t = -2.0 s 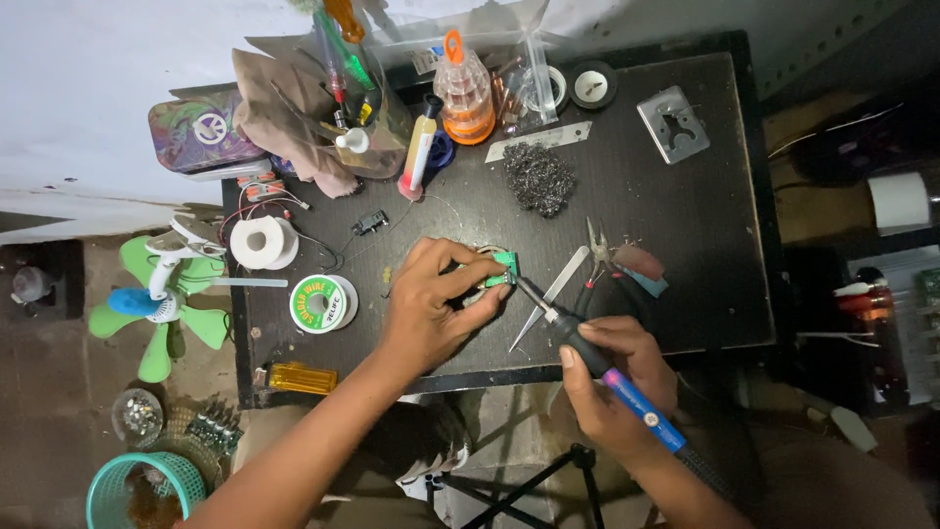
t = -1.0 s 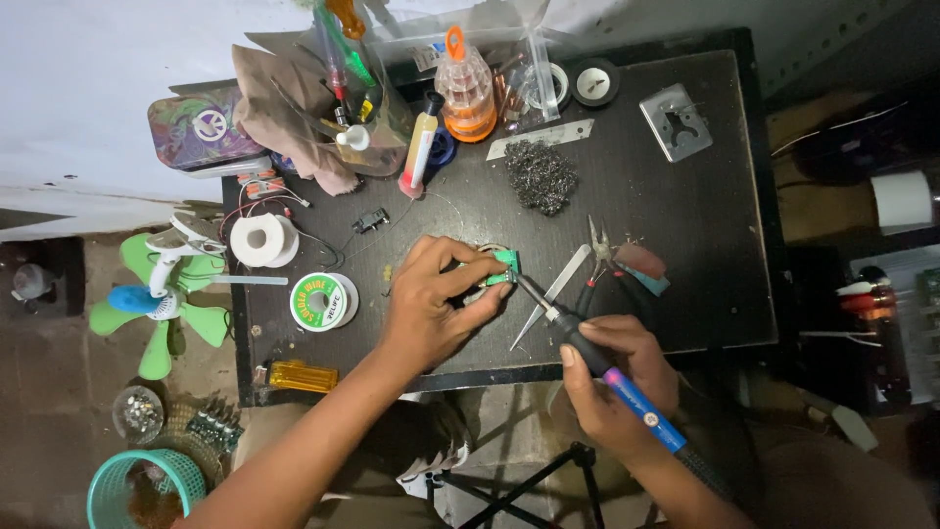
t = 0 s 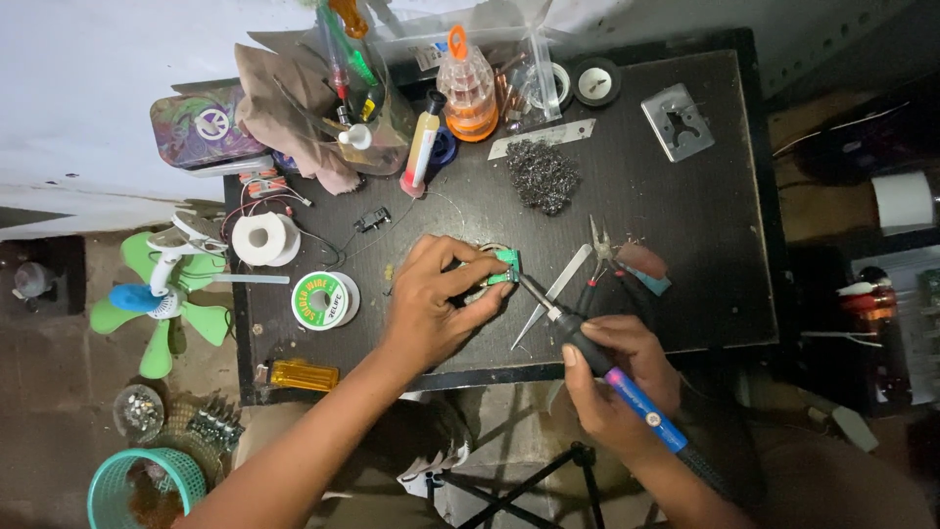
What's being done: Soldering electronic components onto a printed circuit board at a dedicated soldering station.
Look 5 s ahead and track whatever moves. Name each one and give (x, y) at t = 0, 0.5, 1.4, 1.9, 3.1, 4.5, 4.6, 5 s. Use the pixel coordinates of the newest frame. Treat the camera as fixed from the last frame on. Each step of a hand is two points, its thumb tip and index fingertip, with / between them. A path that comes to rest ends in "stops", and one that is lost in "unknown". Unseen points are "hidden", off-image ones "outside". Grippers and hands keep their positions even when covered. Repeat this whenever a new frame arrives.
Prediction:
blue and black soldering iron: (604, 366) (653, 334) (670, 312) (651, 319) (506, 517) (435, 430) (430, 424) (435, 435)
small green circuit board: (499, 267) (502, 268) (473, 278) stops
right hand: (567, 352)/(590, 329) (624, 322)/(637, 309) (684, 311)/(658, 294) (656, 314)/(634, 300) (558, 516)/(525, 453) (621, 213)/(633, 189) (637, 178)/(643, 162) (647, 270)/(663, 269)

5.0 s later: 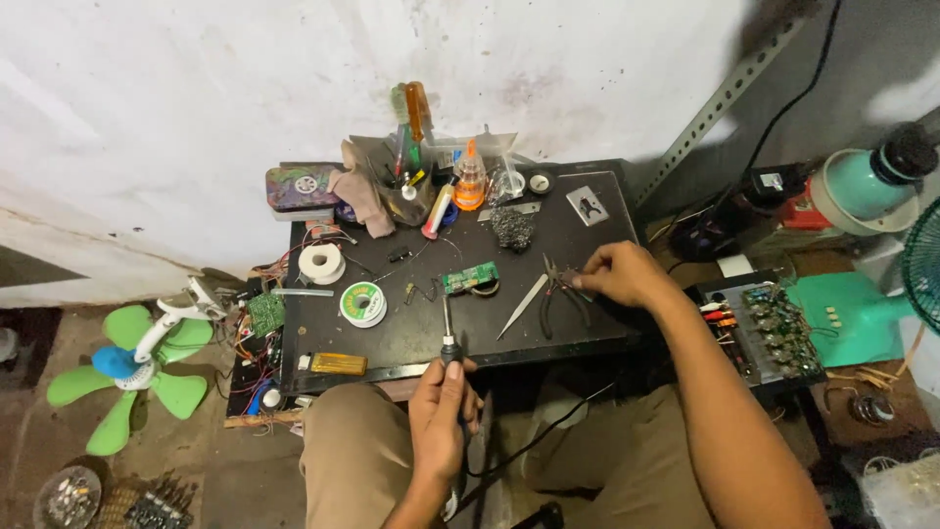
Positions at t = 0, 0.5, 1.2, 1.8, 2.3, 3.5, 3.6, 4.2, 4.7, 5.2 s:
blue and black soldering iron: (451, 361) (473, 368) (481, 379) (481, 377) (478, 377) (484, 385) (483, 385) (486, 390) (483, 394) (492, 393)
red-brown and teal sandpaper piece: (570, 278) (530, 269) (499, 289) (495, 294) (493, 303) (508, 280) (510, 283) (508, 297) (504, 298) (563, 266)
left hand: (454, 365)/(476, 373) (479, 374)/(492, 371) (490, 380)/(496, 380) (490, 380)/(495, 379) (494, 379)/(494, 361) (483, 379)/(507, 391) (482, 377)/(508, 392) (478, 375)/(512, 401) (474, 378)/(510, 409) (501, 388)/(515, 393)
right hand: (577, 278)/(587, 279) (549, 270)/(550, 261) (517, 284)/(522, 277) (511, 293)/(517, 284) (508, 300)/(514, 292) (518, 285)/(525, 281) (522, 283)/(529, 280) (522, 291)/(530, 285) (515, 293)/(520, 288) (567, 261)/(559, 263)

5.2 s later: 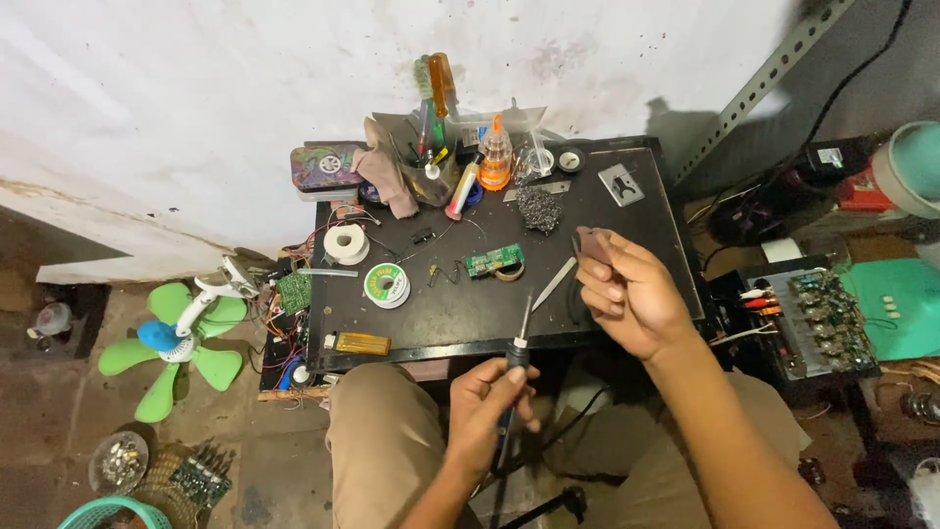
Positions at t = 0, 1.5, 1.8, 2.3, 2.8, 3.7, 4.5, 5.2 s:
red-brown and teal sandpaper piece: (592, 245) (525, 288) (524, 284) (528, 286) (532, 286) (535, 279) (526, 283) (566, 240)
left hand: (523, 372)/(538, 377) (524, 364)/(503, 390) (528, 366)/(512, 387) (527, 366)/(514, 384) (526, 364)/(537, 366) (504, 358)/(542, 388) (495, 361)/(529, 403) (495, 360)/(528, 399)
right hand: (597, 241)/(588, 243) (538, 283)/(546, 282) (535, 284)/(544, 284) (546, 280)/(557, 276) (549, 282)/(561, 276) (550, 277)/(561, 272) (544, 281)/(556, 277) (580, 244)/(589, 243)

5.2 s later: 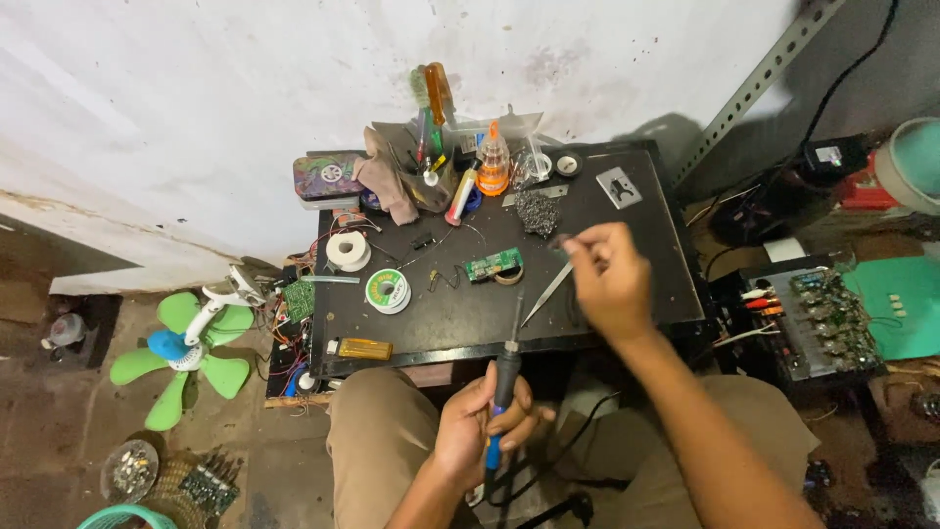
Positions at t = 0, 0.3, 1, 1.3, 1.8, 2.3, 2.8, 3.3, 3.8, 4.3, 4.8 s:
blue and black soldering iron: (505, 385) (526, 363) (598, 295) (621, 285) (621, 280) (588, 304) (592, 312) (591, 312) (589, 312) (586, 323) (578, 324)
small green circuit board: (493, 266) (493, 266) (493, 266) (493, 266) (500, 256) (506, 247) stops
red-brown and teal sandpaper piece: (561, 245) (598, 251) stops
left hand: (492, 364)/(525, 402) (518, 349)/(546, 355) (599, 283)/(611, 283) (615, 299)/(617, 276) (505, 270)/(500, 255) (512, 263)/(509, 252) stops
right hand: (574, 249)/(584, 247) (614, 255)/(614, 241) (629, 363)/(609, 344) (648, 302)/(637, 267) (616, 266)/(614, 251) (562, 295)/(577, 283) (567, 305)/(583, 287) (566, 308)/(582, 289) (562, 307)/(578, 283) (557, 320)/(575, 293) (549, 315)/(565, 298)

